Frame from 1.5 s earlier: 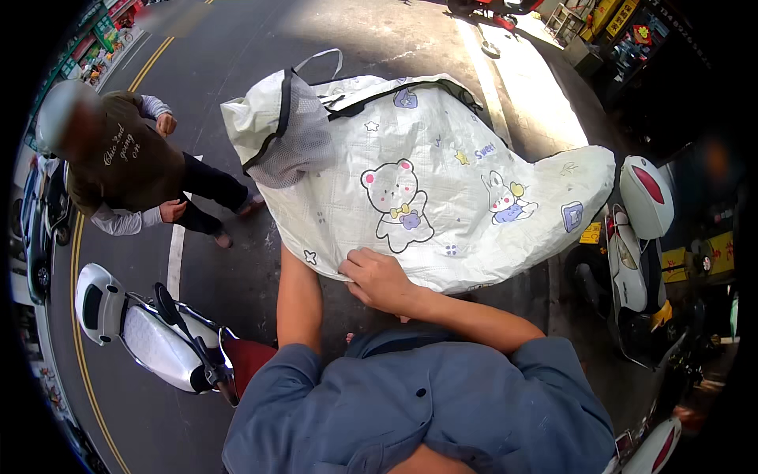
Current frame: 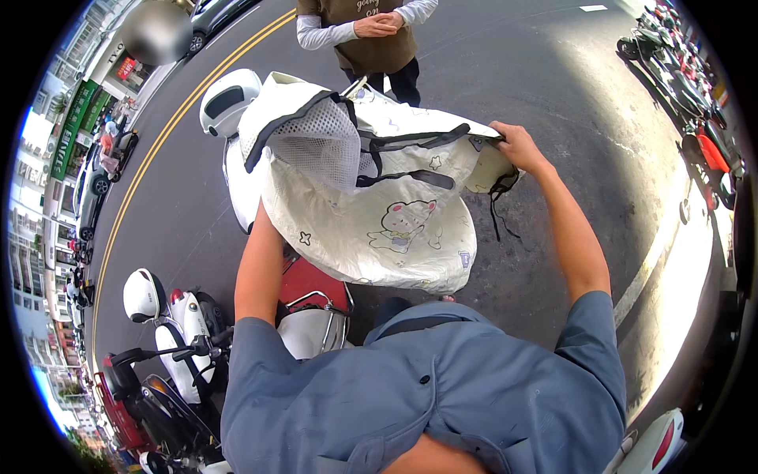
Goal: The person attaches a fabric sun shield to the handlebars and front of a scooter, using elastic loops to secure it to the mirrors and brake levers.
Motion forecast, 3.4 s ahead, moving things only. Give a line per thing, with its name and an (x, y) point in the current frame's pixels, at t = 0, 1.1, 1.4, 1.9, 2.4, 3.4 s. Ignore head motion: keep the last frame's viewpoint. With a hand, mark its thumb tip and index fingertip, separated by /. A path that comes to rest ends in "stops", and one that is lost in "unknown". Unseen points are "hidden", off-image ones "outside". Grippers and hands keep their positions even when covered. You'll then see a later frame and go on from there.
white cartoon-print fabric sun shield: (379, 196) (469, 171) (455, 179) (404, 219) (463, 323) (535, 273)
left hand: (278, 129)/(294, 120) (420, 191)/(420, 194) (439, 222)/(427, 223) (356, 232)/(343, 235) (445, 384)/(430, 394) (514, 350)/(497, 353)
right hand: (495, 142)/(489, 131) (435, 171)/(441, 174) (423, 150)/(424, 154) (430, 141)/(429, 148) (420, 234)/(415, 256) (448, 214)/(450, 214)

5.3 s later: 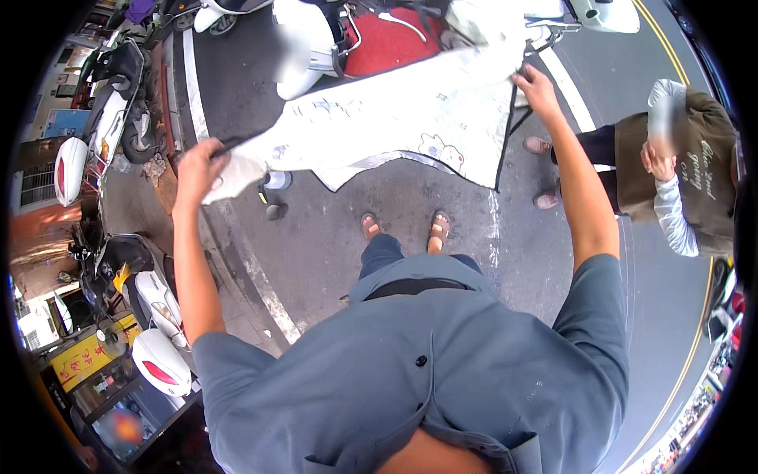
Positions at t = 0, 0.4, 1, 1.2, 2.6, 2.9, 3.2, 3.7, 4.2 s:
white cartoon-print fabric sun shield: (397, 118) (455, 128) outside outside outside outside outside outside outside
left hand: (224, 156)/(219, 146) (368, 186)/(363, 174) (428, 61)/(426, 62) (453, 77)/(450, 78) outside outside outside outside outside
right hand: (511, 74)/(520, 75) (538, 43)/(535, 39) outside outside outside outside outside outside outside

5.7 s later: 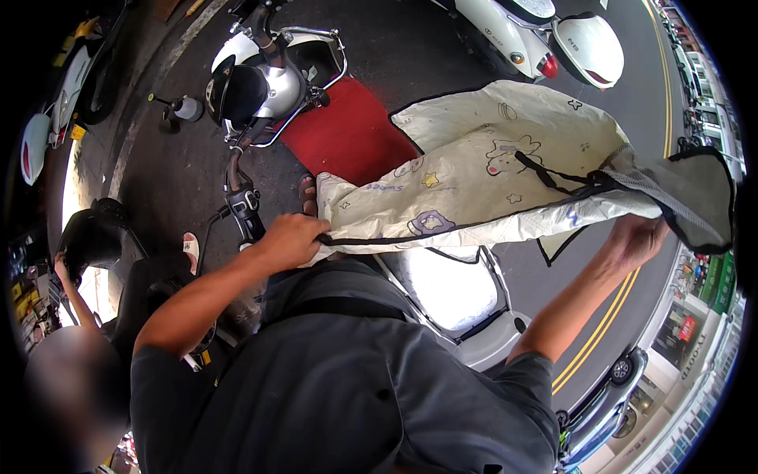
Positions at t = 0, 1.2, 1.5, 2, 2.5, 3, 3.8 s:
white cartoon-print fabric sun shield: (497, 190) (496, 127) (494, 150) (501, 145) (431, 101) (401, 106) (389, 92)
left hand: (315, 243)/(324, 229) outside (527, 111)/(523, 101) (466, 278)/(462, 269) (314, 279)/(313, 247) (297, 59)/(303, 49) outside
right hand: (669, 213)/(672, 185) (647, 154)/(645, 151) (603, 96)/(603, 94) (606, 67)/(594, 55) outside outside outside

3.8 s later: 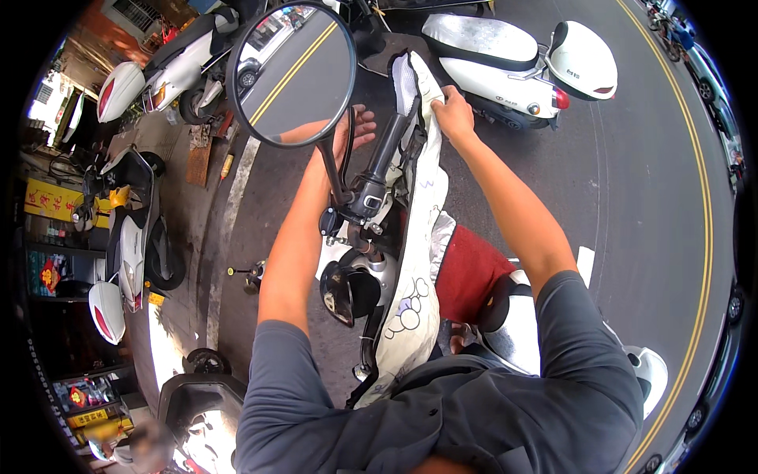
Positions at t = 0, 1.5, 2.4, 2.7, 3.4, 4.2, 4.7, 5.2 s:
white cartoon-print fabric sun shield: (415, 278) (398, 287) (398, 288) (389, 282) (399, 292) (397, 295) (396, 293) (393, 300)
left hand: (353, 110)/(363, 108) (356, 139)/(343, 135) (423, 131)/(424, 86) (394, 124)/(400, 112) (377, 150)/(378, 136) (391, 143)/(390, 138) (402, 162)/(394, 135) (382, 155)/(368, 158)
right hand: (435, 102)/(442, 91) (441, 119)/(431, 117) (451, 118)/(439, 117) (426, 123)/(413, 117) (451, 113)/(440, 112) (443, 118)/(437, 120) (433, 111)/(425, 106) (392, 173)/(402, 155)

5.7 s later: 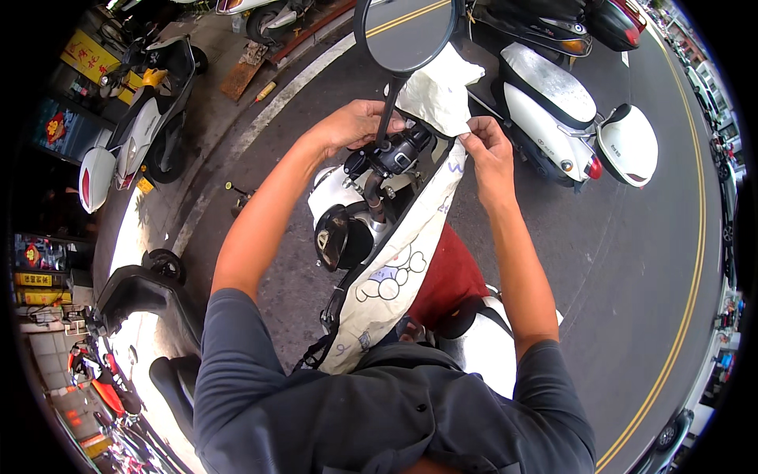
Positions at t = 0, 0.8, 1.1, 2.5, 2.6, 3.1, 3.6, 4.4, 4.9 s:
white cartoon-print fabric sun shield: (400, 261) (391, 269) (398, 265) (397, 272) (398, 271) (399, 278) (386, 284) (360, 294) (352, 296)
left hand: (404, 126)/(398, 126) (372, 110)/(379, 100) (375, 110)/(375, 103) (346, 128)/(348, 119) (353, 130)/(355, 120) (362, 128)/(361, 112) (350, 132)/(350, 119) (339, 154)/(345, 151) (362, 249)/(363, 237)
right hand: (463, 135)/(465, 130) (455, 149)/(457, 139) (463, 138)/(463, 132) (423, 170)/(445, 149) (424, 170)/(438, 153) (442, 152)/(430, 145) (405, 183)/(405, 190) (358, 232)/(369, 226) (376, 226)/(380, 237)

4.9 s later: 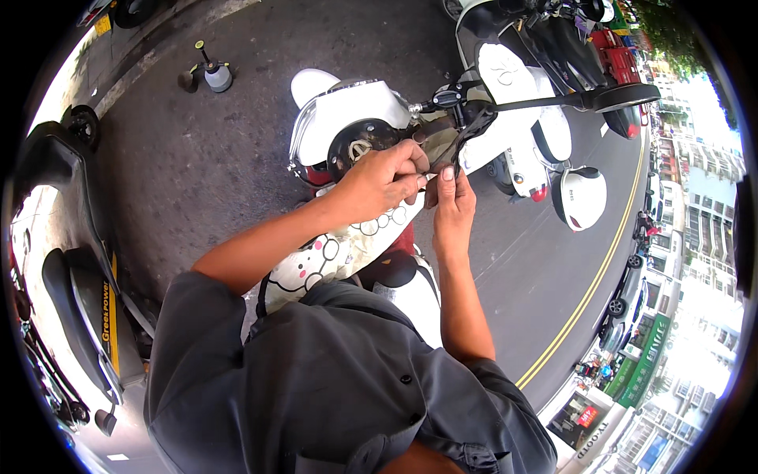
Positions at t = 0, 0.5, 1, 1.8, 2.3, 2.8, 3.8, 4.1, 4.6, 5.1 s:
white cartoon-print fabric sun shield: (379, 225) (377, 226) (389, 245) (406, 216) (397, 215) (401, 217) (396, 213) (395, 217) stops
left hand: (421, 182)/(419, 170) (454, 117)/(454, 127) (468, 120)/(476, 122) (539, 53)/(549, 45) (551, 41)/(547, 39) (538, 21)/(526, 12) (511, 62)/(509, 78) (501, 68)/(501, 72) (493, 61)/(506, 59) (493, 67)/(501, 60)
right hand: (445, 168)/(432, 177) (426, 170)/(411, 183) (423, 182)/(407, 196) (556, 60)/(546, 51) (554, 53)/(544, 53) (554, 56)/(549, 56) (524, 59)/(521, 58) (509, 90)/(506, 91) (499, 75)/(490, 67) (532, 70)/(528, 67)

